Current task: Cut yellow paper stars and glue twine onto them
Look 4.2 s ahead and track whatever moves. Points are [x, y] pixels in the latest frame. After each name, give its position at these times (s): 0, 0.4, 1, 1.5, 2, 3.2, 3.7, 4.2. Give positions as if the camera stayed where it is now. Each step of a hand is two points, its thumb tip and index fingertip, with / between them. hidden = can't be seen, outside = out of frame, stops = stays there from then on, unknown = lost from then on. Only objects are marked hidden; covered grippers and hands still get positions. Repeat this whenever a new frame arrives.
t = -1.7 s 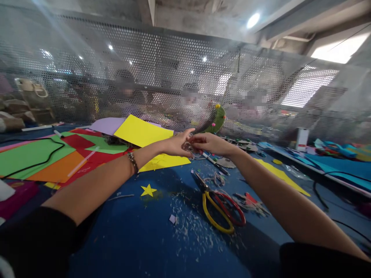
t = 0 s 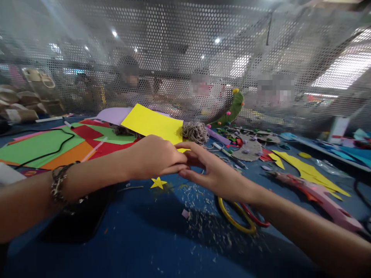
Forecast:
yellow paper star: [158, 183] [158, 183] [158, 183] [158, 184] [157, 185] [172, 207] [180, 221] [180, 221]
length of grey twine: [188, 165] [193, 157] [199, 174] [213, 161] [203, 195] stops
pink hot glue gun: [313, 195] [313, 195] [313, 195] [313, 195] [313, 195] hidden hidden [257, 147]
small lilac paper scrap: [185, 214] [185, 214] [185, 214] [185, 214] [185, 214] [204, 185] stops
left hand: [185, 168]/[178, 167] [169, 171]/[162, 177] [167, 183]/[166, 171] [155, 187]/[158, 182] [153, 186]/[160, 175] [174, 199]/[163, 216] [168, 217]/[155, 207] [161, 258]/[174, 236]
right hand: [180, 171]/[172, 151] [210, 149]/[208, 155] [199, 184]/[195, 176] [188, 180]/[191, 184] [187, 214]/[181, 207] unknown

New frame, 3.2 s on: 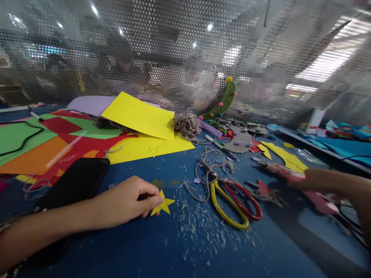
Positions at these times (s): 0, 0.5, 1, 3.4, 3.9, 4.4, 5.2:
yellow paper star: [163, 204] [173, 212] stops
pink hot glue gun: hidden hidden [260, 137] [219, 153] [210, 160] [200, 168] [195, 171]
left hand: [165, 199]/[152, 218] [159, 219]/[144, 208] [149, 271]/[164, 241] [141, 235]/[163, 220] [142, 231]/[163, 218] [138, 238]/[165, 218] [137, 234]/[166, 218]

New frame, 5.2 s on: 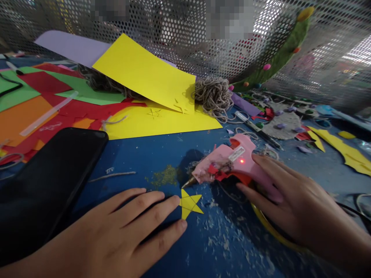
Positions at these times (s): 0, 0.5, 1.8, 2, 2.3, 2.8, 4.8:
left hand: [146, 244]/[187, 227] [145, 244]/[187, 228] [142, 246]/[188, 227] [143, 249]/[189, 228] [144, 247]/[189, 227] [143, 244]/[189, 227] [144, 267]/[188, 235]
right hand: [241, 183]/[243, 158] [244, 183]/[245, 159] [244, 184]/[244, 163] [243, 183]/[244, 164] [245, 184]/[245, 165] [249, 184]/[246, 164] unknown

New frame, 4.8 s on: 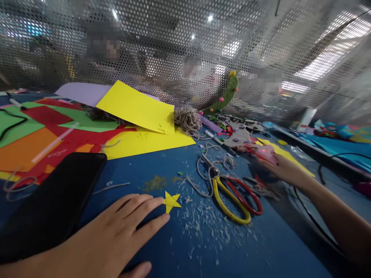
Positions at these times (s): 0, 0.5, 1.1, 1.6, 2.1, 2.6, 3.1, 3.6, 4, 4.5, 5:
length of grey twine: [202, 185] [202, 185] [202, 185] [202, 185] [196, 187] [191, 182] [189, 186] [187, 184] [182, 203] [181, 196] [180, 204]
pink hot glue gun: hidden [297, 157] [306, 175] [279, 171] stops
left hand: [139, 254]/[170, 220] [137, 248]/[169, 219] [138, 248]/[169, 221] [144, 254]/[170, 222] [139, 249]/[169, 224] [134, 253]/[169, 226] [134, 251]/[164, 226] [141, 246]/[168, 223] [137, 246]/[168, 225] [138, 248]/[168, 224] [143, 245]/[169, 224]

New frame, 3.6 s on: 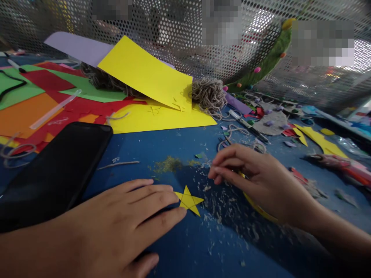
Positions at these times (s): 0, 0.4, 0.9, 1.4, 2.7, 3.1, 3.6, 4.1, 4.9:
length of grey twine: [211, 171] [204, 194] [202, 184] [201, 193] [194, 187] [194, 187] [193, 188] [193, 190] [192, 191]
left hand: [152, 235]/[185, 214] [147, 234]/[184, 215] [148, 234]/[184, 215] [155, 233]/[186, 214] [167, 244]/[189, 209] [165, 241]/[189, 205] [166, 244]/[185, 204] stops
right hand: [213, 169]/[211, 166] [206, 184]/[206, 191] [203, 183]/[197, 184] [201, 187]/[202, 194] [196, 181]/[195, 188] [197, 182]/[196, 188] [196, 182]/[194, 187] [202, 184]/[194, 189] [203, 188]/[191, 192]

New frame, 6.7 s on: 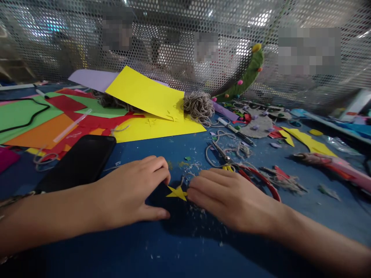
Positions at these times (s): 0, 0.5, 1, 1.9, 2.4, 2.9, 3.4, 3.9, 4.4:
yellow paper star: [178, 193] [186, 192] [181, 179] [174, 179] [174, 180] [175, 178] [171, 179] [171, 182] [171, 183]
length of grey twine: [184, 179] [204, 181] [198, 166] [185, 178] [184, 177] [181, 177] [180, 175] [180, 177] [180, 178]
left hand: [167, 211]/[165, 189] [185, 190]/[172, 202] [176, 176]/[170, 185] [168, 176]/[166, 182] [168, 178]/[166, 185] [176, 178]/[173, 180] [176, 174]/[169, 182] [176, 176]/[168, 183] [174, 178]/[168, 186]
right hand: [193, 196]/[194, 201] [204, 217]/[198, 205] [198, 171]/[193, 160] [189, 176]/[188, 175] [187, 175]/[186, 178] [185, 174]/[185, 178] [185, 179]/[183, 176] [182, 178]/[181, 177] [183, 177]/[181, 179]

